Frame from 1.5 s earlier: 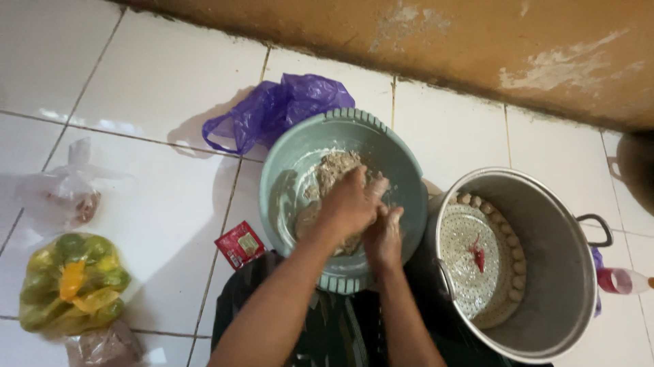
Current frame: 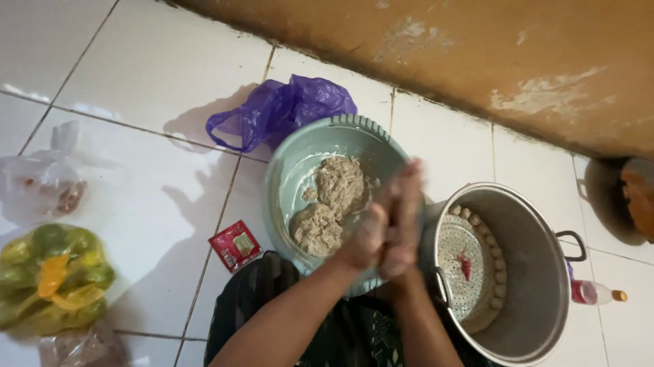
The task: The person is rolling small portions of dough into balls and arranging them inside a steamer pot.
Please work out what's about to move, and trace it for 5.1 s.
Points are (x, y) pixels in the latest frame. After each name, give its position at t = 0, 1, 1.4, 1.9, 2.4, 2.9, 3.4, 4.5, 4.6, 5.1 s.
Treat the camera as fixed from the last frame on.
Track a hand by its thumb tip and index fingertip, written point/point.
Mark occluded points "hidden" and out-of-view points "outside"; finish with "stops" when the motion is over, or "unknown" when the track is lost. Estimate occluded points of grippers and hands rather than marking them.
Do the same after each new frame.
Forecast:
small dough ball: hidden (492, 247) (454, 283) (426, 297) (424, 312) (422, 316) (424, 316) hidden hidden hidden
left hand: (375, 205)/(409, 169) (294, 165)/(326, 145) (307, 150)/(319, 141) (316, 148)/(317, 143) (316, 148)/(317, 143) (317, 147)/(320, 143) (299, 144)/(313, 140) (266, 132)/(305, 121) (263, 133)/(301, 121) (260, 133)/(298, 121)
right hand: (418, 232)/(442, 177) (498, 252)/(497, 235) (454, 289)/(446, 274) (436, 315)/(428, 304) (437, 319)/(427, 309) (433, 317)/(424, 310) (428, 298)/(428, 294) (329, 221)/(329, 215) (336, 216)/(335, 209) (335, 221)/(339, 209)

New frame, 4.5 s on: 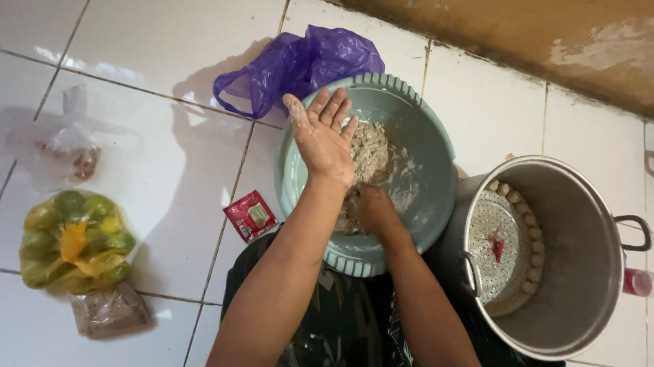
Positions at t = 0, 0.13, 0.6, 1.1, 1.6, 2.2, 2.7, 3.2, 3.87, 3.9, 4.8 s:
left hand: (285, 101)/(329, 88) (281, 102)/(325, 88) (278, 102)/(321, 88) (390, 125)/(388, 117) (399, 206)/(400, 185) (378, 195)/(392, 186) (382, 183)/(388, 174) (356, 187)/(370, 174) (349, 196)/(344, 189) stops
right hand: (353, 197)/(354, 191) (362, 193)/(361, 185) (360, 198)/(365, 186) (403, 191)/(402, 183) (406, 198)/(412, 177) (396, 198)/(401, 189) (402, 202)/(395, 185) (420, 190)/(407, 198) (437, 193)/(420, 202) (441, 196)/(425, 213) (428, 189)/(413, 184)

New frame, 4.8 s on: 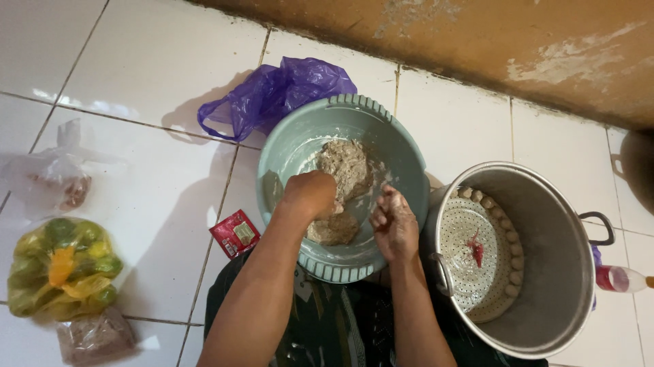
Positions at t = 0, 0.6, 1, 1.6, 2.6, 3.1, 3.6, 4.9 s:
left hand: (326, 209)/(319, 205) (368, 185)/(356, 182) (410, 186)/(388, 175) (361, 163)/(403, 137) (383, 212)/(423, 153) (277, 160)/(323, 120) (293, 147)/(318, 129) (298, 139)/(312, 128)
right hand: (400, 194)/(386, 191) (420, 197)/(384, 199) (447, 211)/(409, 183) (407, 243)/(408, 173) (467, 290)/(463, 164) (442, 266)/(444, 259) (478, 263)/(475, 247) (451, 311)/(449, 305)

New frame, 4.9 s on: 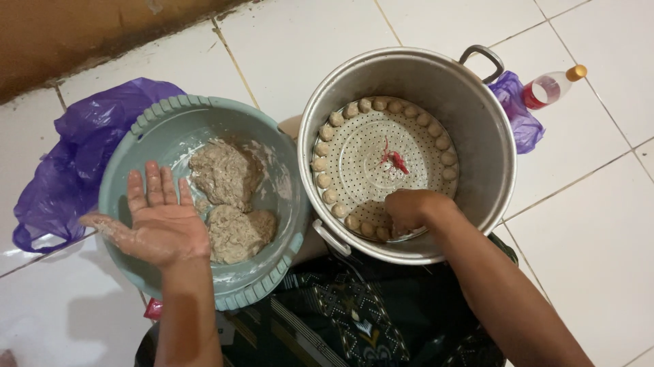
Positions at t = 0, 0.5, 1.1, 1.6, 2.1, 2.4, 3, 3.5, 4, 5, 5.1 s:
left hand: (81, 222)/(133, 174) (80, 220)/(131, 175) (54, 234)/(108, 177) (37, 256)/(77, 190) (33, 262)/(73, 196) (36, 261)/(76, 197) (34, 260)/(75, 196) (34, 261)/(76, 196) (34, 259)/(78, 195) (43, 250)/(87, 191) (43, 251)/(86, 192)
right hand: (401, 234)/(400, 226) (400, 222)/(400, 217) (387, 211)/(391, 208) (314, 193)/(313, 189) (243, 222)/(241, 211) (236, 221)/(236, 216) (233, 225)/(223, 207) (244, 242)/(241, 231) (246, 219)/(242, 219) (254, 230)/(247, 222) (257, 222)/(253, 216)

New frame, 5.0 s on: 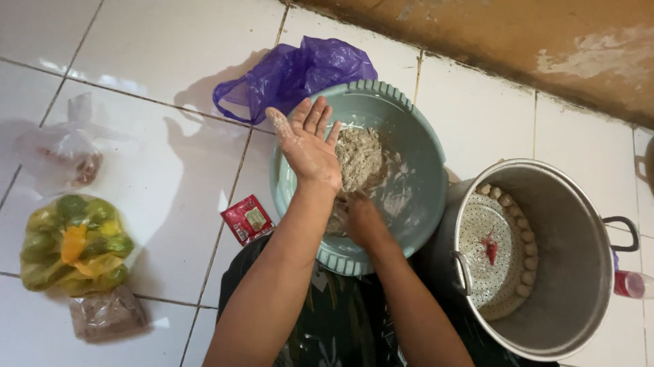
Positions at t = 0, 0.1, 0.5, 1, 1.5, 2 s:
right hand: (343, 213)/(340, 204) (344, 210)/(343, 203) (345, 208)/(345, 204) (372, 194)/(363, 191) (417, 185)/(402, 199) (415, 185)/(403, 201)

